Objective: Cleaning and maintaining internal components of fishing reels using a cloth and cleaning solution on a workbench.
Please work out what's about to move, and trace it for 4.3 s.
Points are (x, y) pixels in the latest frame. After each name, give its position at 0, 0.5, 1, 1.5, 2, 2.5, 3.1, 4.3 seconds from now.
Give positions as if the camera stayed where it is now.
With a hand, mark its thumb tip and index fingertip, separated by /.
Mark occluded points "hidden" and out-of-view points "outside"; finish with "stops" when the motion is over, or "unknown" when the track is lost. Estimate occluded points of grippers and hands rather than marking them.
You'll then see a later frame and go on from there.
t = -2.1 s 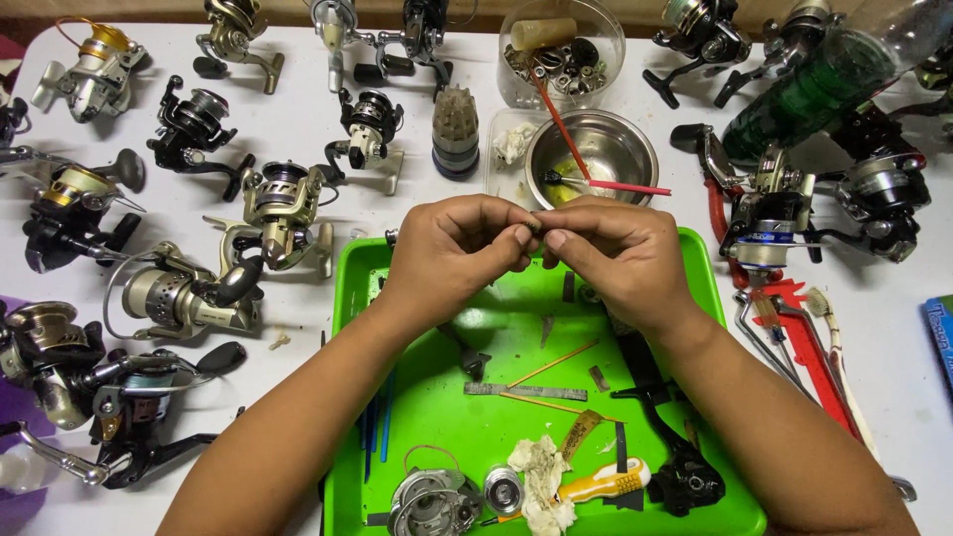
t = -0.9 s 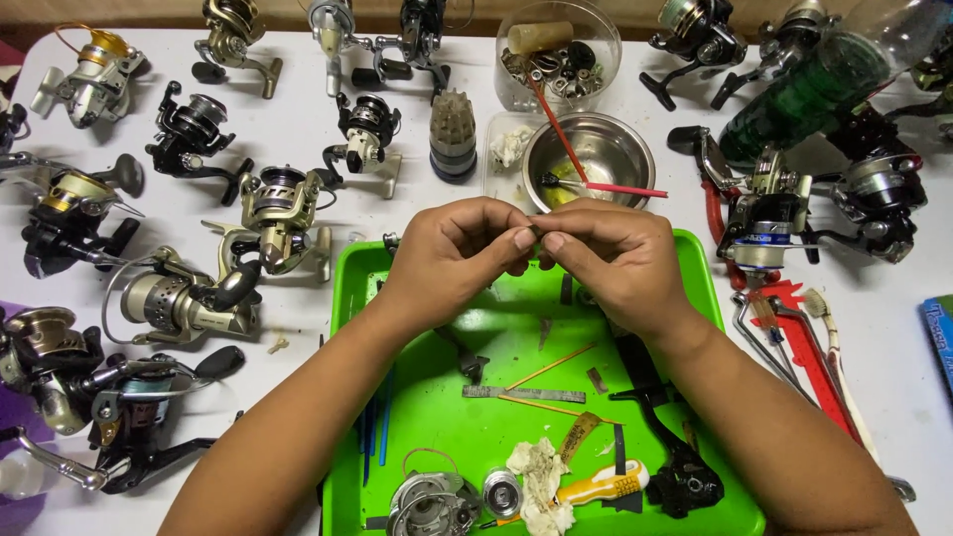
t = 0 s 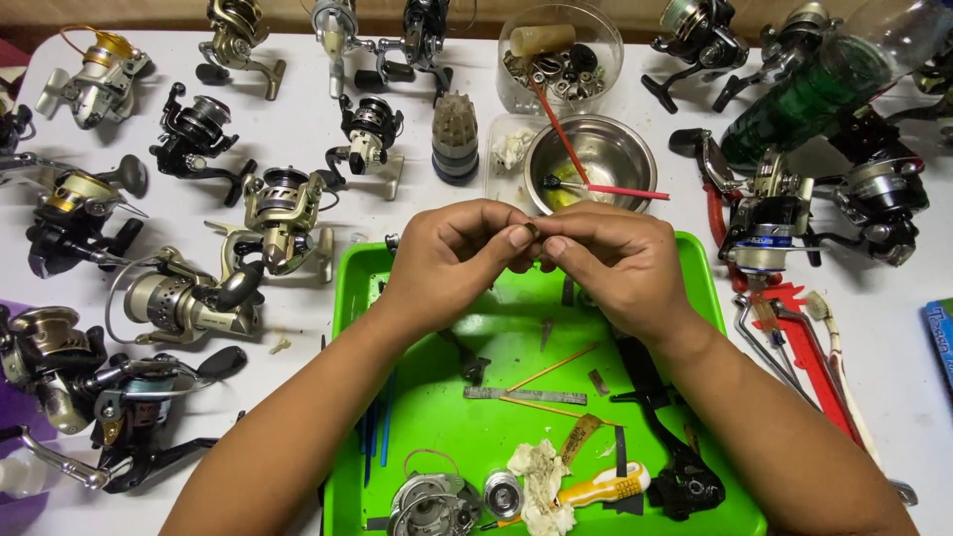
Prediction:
left hand: (527, 230)/(536, 234) (525, 229)/(533, 227) (522, 224)/(530, 222) (519, 220)/(532, 218) (522, 220)/(531, 215) (524, 231)/(527, 228) (525, 240)/(526, 233) (524, 226)/(538, 225)

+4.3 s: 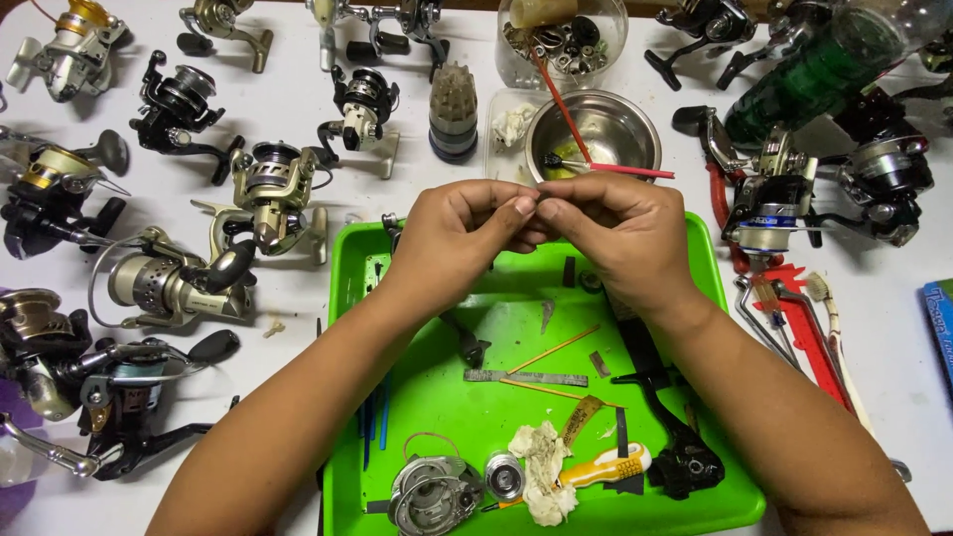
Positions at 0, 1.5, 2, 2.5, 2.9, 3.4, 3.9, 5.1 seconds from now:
left hand: (529, 204)/(542, 203) (531, 197)/(540, 190) (527, 191)/(524, 169) (528, 205)/(532, 162) (533, 215)/(546, 200) (535, 213)/(541, 178) (535, 217)/(541, 160) (534, 216)/(538, 156)
right hand: (541, 209)/(544, 187) (547, 202)/(552, 181) (561, 200)/(564, 187) (546, 206)/(546, 187) (551, 210)/(556, 196) (544, 221)/(550, 207) (544, 221)/(547, 213) (544, 217)/(543, 206)

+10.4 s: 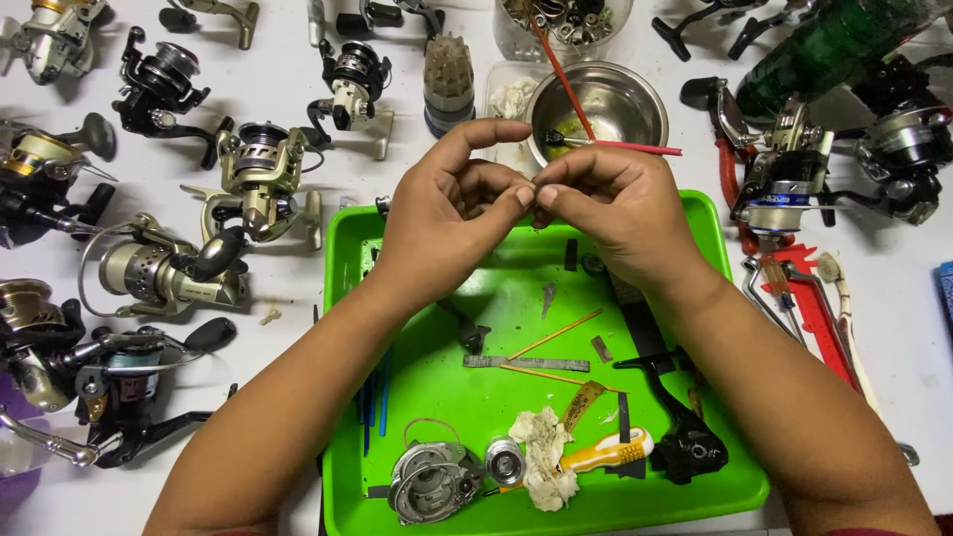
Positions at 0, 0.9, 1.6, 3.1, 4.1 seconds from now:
right hand: (534, 195)/(535, 179) (540, 189)/(540, 173) (541, 185)/(543, 172) (546, 182)/(547, 173) (546, 177)/(548, 164)

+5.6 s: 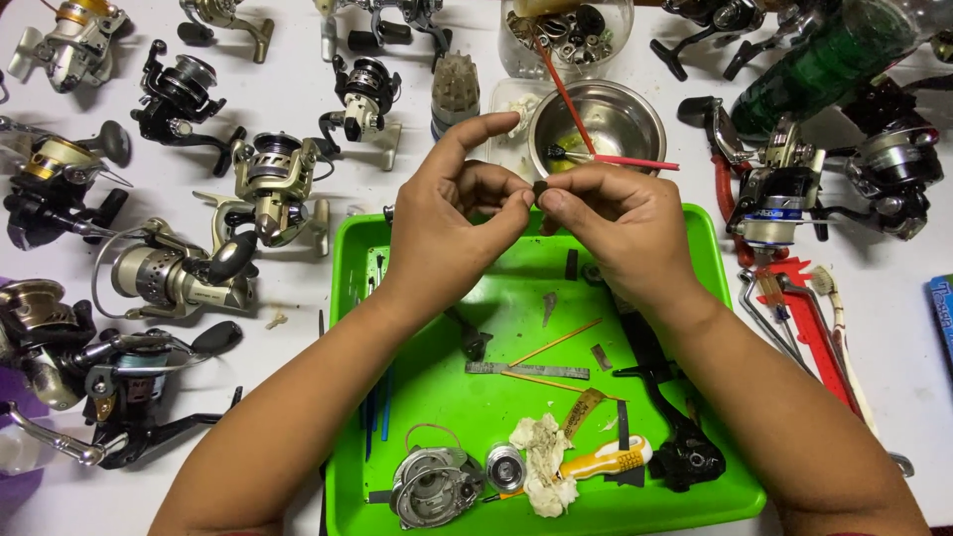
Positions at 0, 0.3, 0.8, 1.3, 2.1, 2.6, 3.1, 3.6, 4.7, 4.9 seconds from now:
small dark sandpaper piece: (539, 188) (544, 185) (548, 186) (544, 187) (542, 193) (544, 194) (537, 207) (536, 198) (534, 207) (540, 195)
left hand: (525, 199)/(513, 122) (530, 191)/(512, 111) (522, 182)/(540, 149) (529, 188)/(551, 159) (531, 188)/(553, 167) (530, 190)/(553, 168) (528, 185)/(550, 165) (522, 180)/(545, 160) (516, 177)/(539, 156) (514, 175)/(537, 152)

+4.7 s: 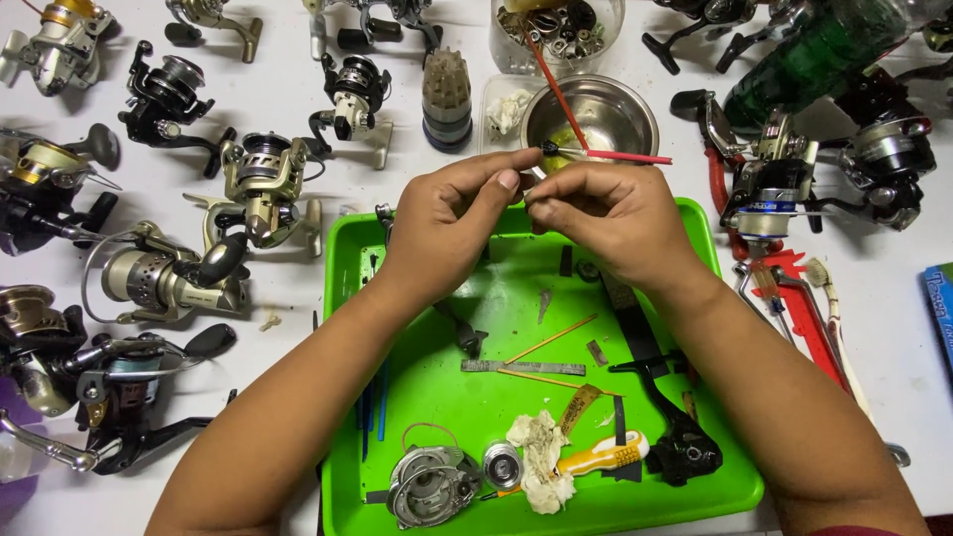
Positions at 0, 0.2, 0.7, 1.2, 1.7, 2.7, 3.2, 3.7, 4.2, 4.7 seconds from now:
small dark sandpaper piece: (526, 203) (531, 191) (534, 200) (553, 330) (561, 328) (561, 328) (561, 328) (561, 328) hidden hidden
crumpled stained white cloth: (541, 462) (541, 462) (541, 462) (541, 462) (541, 462) (569, 338) (552, 298) (549, 288) (545, 303) (555, 309)
left hand: (507, 173)/(529, 151) (504, 171)/(527, 147) (427, 139)/(456, 102) (420, 113)/(448, 79) (469, 176)/(495, 139) (571, 343)/(575, 330) (539, 294)/(558, 274) (546, 301)/(544, 280) (539, 307)/(546, 281) (547, 305)/(551, 284)
right hand: (533, 210)/(530, 199) (541, 197)/(534, 197) (546, 193)/(536, 199) (548, 326)/(560, 317) (573, 263)/(564, 247) (597, 339)/(587, 314) (570, 289)/(563, 281) (560, 302)/(551, 260) (550, 309)/(551, 289) (561, 307)/(567, 300)

